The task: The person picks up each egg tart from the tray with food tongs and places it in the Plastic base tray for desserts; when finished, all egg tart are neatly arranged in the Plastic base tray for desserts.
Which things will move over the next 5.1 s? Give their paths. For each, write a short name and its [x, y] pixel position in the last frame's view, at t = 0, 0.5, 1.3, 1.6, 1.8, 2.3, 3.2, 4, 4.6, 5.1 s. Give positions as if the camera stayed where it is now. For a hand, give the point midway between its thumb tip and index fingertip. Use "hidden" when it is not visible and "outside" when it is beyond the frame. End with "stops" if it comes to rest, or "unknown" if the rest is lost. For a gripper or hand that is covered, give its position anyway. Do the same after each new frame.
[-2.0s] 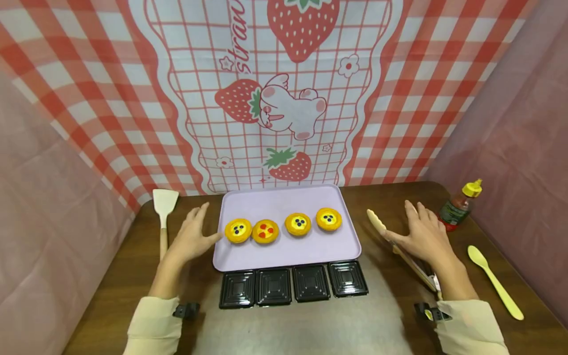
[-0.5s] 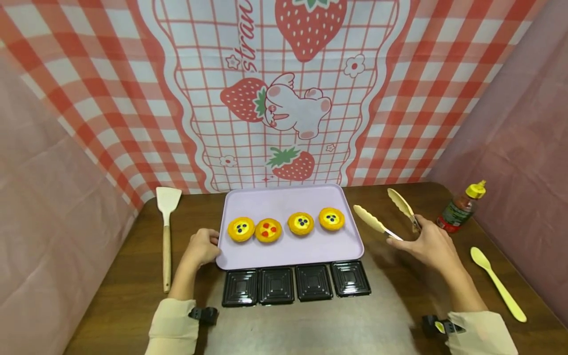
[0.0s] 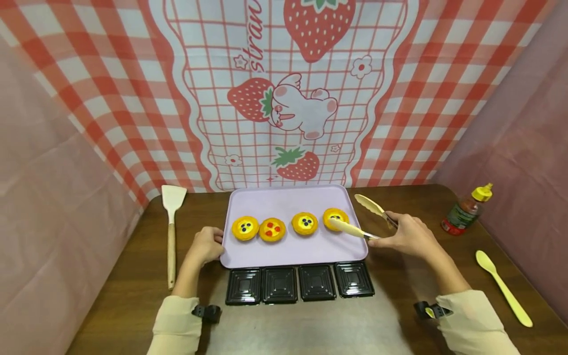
cream-tipped metal food tongs: [380, 228] [366, 230] [368, 230] [375, 237] [386, 246] [399, 274] [395, 285] [388, 263] [347, 221] [336, 227]
egg tart with blueberries: [335, 219] [335, 219] [338, 219] [341, 225] [348, 233] [357, 258] [355, 277] stops
right hand: [376, 228] [364, 229] [367, 229] [374, 237] [385, 246] [398, 272] [394, 286] [386, 259] [346, 219] [335, 226]

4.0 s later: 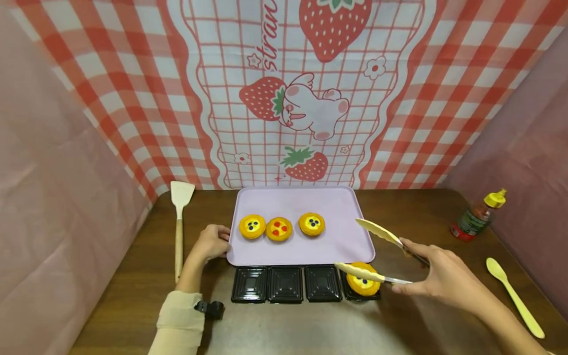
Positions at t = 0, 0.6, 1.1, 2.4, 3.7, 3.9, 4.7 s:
cream-tipped metal food tongs: [398, 266] [356, 222] [345, 229] [349, 228] [370, 283] [370, 286] [367, 281]
egg tart with blueberries: [311, 224] [311, 224] [311, 224] [316, 221] [327, 273] [327, 279] [325, 282]
right hand: [395, 263] [355, 221] [342, 228] [348, 230] [369, 283] [368, 287] [367, 281]

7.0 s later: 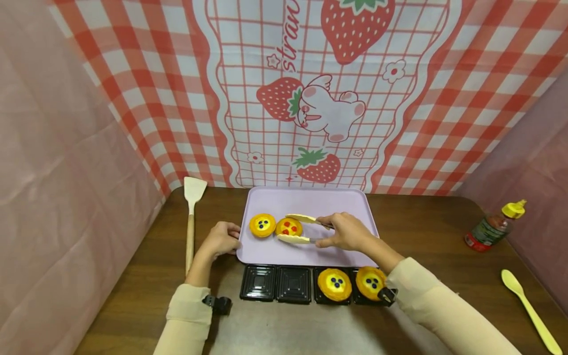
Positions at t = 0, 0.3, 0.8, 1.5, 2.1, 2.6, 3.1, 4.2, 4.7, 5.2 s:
cream-tipped metal food tongs: [318, 231] [318, 231] [327, 227] [335, 265] [330, 280] [330, 281] [332, 278] [302, 225] [291, 226] [291, 226]
egg tart with red berries: [289, 229] [290, 229] [297, 224] [297, 261] [294, 279] stops
right hand: [316, 232] [317, 231] [325, 229] [334, 264] [328, 279] [328, 280] [331, 276] [303, 224] [290, 224] [289, 227]

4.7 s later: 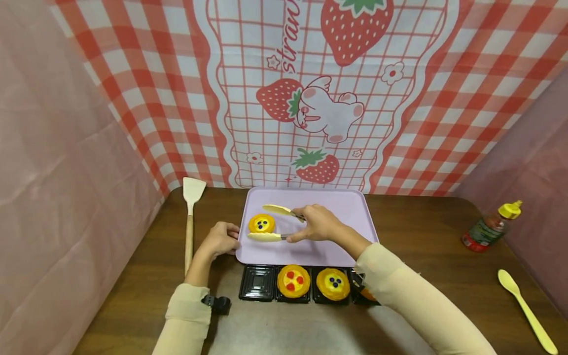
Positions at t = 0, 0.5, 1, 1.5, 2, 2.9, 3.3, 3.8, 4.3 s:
cream-tipped metal food tongs: [290, 226] [290, 226] [293, 227] [296, 248] [296, 269] [293, 276] [294, 273] [366, 232] [423, 235]
egg tart with blueberries: [262, 226] [262, 224] [263, 224] [262, 245] [259, 268] [259, 276] stops
right hand: [290, 225] [289, 227] [291, 226] [295, 248] [295, 268] [292, 275] [294, 271] [367, 233] [421, 235]

